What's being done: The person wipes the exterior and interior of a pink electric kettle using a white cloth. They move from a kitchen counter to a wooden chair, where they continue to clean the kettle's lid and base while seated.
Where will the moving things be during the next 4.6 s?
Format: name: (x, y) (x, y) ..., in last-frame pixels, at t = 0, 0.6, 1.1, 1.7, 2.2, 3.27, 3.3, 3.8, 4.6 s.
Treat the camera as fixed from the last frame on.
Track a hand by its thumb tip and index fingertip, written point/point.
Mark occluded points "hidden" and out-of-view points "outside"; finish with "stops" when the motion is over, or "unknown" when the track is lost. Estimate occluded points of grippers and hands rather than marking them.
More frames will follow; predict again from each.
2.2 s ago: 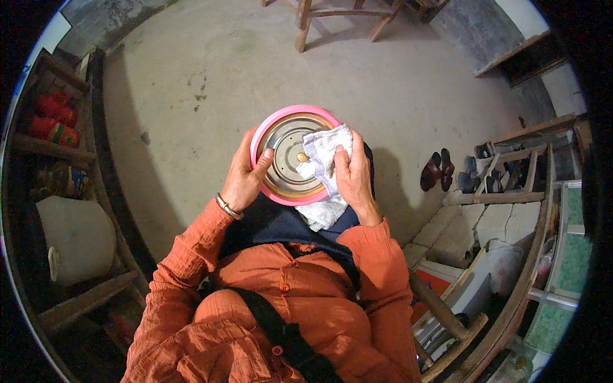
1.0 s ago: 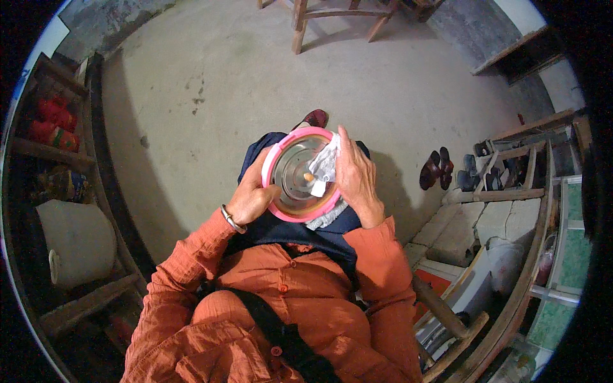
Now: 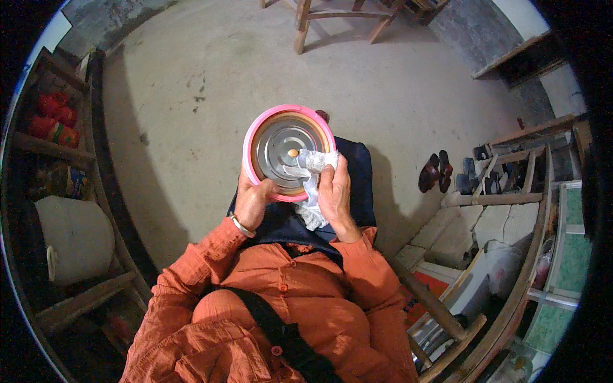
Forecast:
pink kettle lid with steel underside: (289, 153) (295, 155) (291, 159) (297, 174) (302, 187) (305, 204) (303, 199) (304, 211) (316, 211)
white cloth: (312, 181) (317, 182) (312, 189) (318, 174) (315, 166) (313, 178) (316, 177) (316, 189) (322, 188)
left hand: (276, 189)/(267, 150) (273, 186)/(267, 142) (276, 191)/(272, 151) (273, 192)/(276, 162) (275, 202)/(286, 160) (280, 210)/(296, 165) (278, 209)/(293, 162) (281, 215)/(299, 159) (285, 219)/(301, 169)
right hand: (328, 162)/(333, 148) (331, 164)/(336, 148) (328, 164)/(329, 150) (323, 165)/(334, 137) (330, 157)/(331, 147) (316, 177)/(312, 171) (322, 175)/(320, 167) (322, 175)/(325, 165) (335, 173)/(333, 166)

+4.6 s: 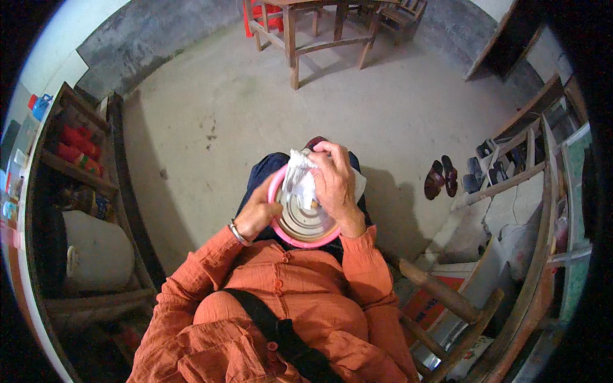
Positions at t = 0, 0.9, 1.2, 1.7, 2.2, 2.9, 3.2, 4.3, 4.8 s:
pink kettle lid with steel underside: (306, 204) (276, 160) (304, 191) (294, 157) (312, 200) (303, 184) (300, 195) (311, 193) (295, 209)
white cloth: (306, 180) (341, 171) (342, 156) (326, 171) (336, 155) (340, 161) (309, 170) (334, 165) (312, 184)
left hand: (279, 212)/(290, 170) (244, 160)/(251, 153) (274, 178)/(285, 171) (266, 160)/(276, 154) (280, 177)/(288, 172) (303, 219)/(323, 180) (308, 222)/(309, 198) (313, 228)/(318, 211) (305, 216)/(303, 194)
right hand: (316, 167)/(311, 159) (356, 153)/(357, 148) (350, 169)/(342, 148) (331, 183)/(327, 157) (357, 160)/(328, 141) (335, 170)/(335, 146) (286, 187)/(283, 171) (339, 154)/(321, 149) (276, 196)/(273, 177)

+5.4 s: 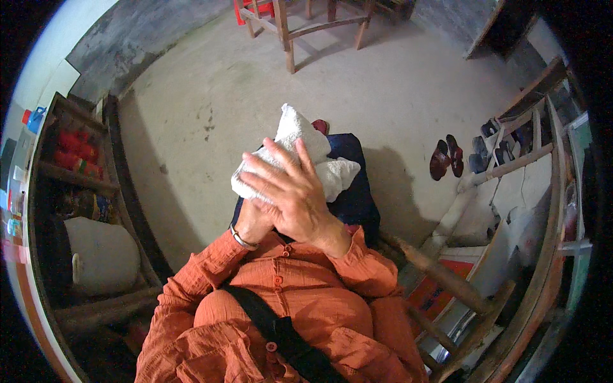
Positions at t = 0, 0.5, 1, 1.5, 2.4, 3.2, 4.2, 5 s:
pink kettle lid with steel underside: (288, 187) (286, 179) (302, 179) (285, 185) (297, 185) (290, 182) (289, 199) (287, 178)
white cloth: (298, 156) (303, 156) (331, 138) (300, 166) (320, 151) (305, 151) (312, 161) (320, 155)
left hand: (293, 201)/(288, 175) (298, 206)/(292, 180) (308, 219)/(305, 194) (294, 210)/(291, 181) (299, 222)/(298, 194) (294, 216)/(292, 191) (296, 215)/(296, 186) (292, 212)/(286, 188)
right hand: (259, 193)/(248, 172) (287, 169)/(281, 141) (341, 134)/(317, 134) (272, 190)/(261, 167) (310, 151)/(300, 138) (301, 162)/(290, 136) (322, 142)/(302, 141) (319, 142)/(312, 135)

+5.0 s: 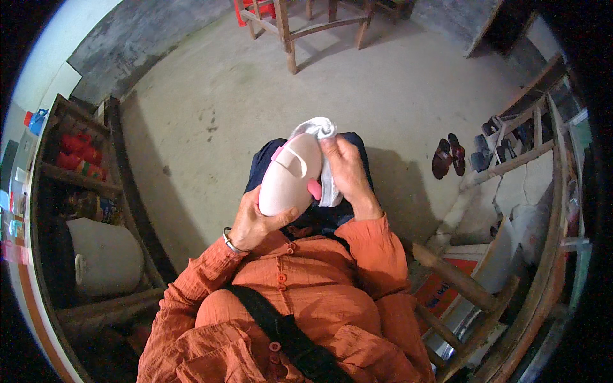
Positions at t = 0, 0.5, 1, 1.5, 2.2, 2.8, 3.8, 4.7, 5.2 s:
pink kettle lid with steel underside: (291, 176) (294, 184) (293, 188) (291, 193) (301, 205) (304, 190) (300, 201) (295, 192) (298, 194)
white cloth: (324, 153) (312, 158) (311, 159) (308, 164) (311, 165) (310, 164) (332, 168) (314, 172) (316, 172)
left hand: (297, 211)/(291, 187) (302, 212)/(297, 188) (299, 217)/(295, 196) (300, 214)/(296, 196) (306, 219)/(310, 195) (313, 217)/(314, 198) (301, 220)/(305, 198) (306, 222)/(307, 205) (309, 225)/(308, 205)
right hand: (322, 140)/(315, 134) (294, 167)/(299, 157) (291, 172)/(299, 167) (286, 177)/(294, 176) (306, 152)/(311, 153) (319, 152)/(324, 161) (315, 145)/(310, 156) (295, 167)/(307, 177) (293, 167)/(307, 176)

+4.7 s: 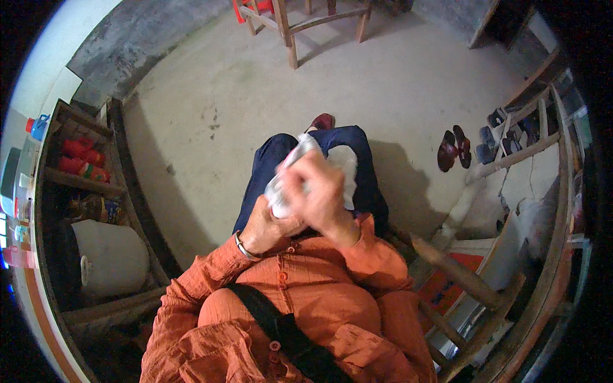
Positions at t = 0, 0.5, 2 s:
right hand: (290, 162)/(303, 172) (288, 163)/(303, 171) (275, 171)/(291, 178)

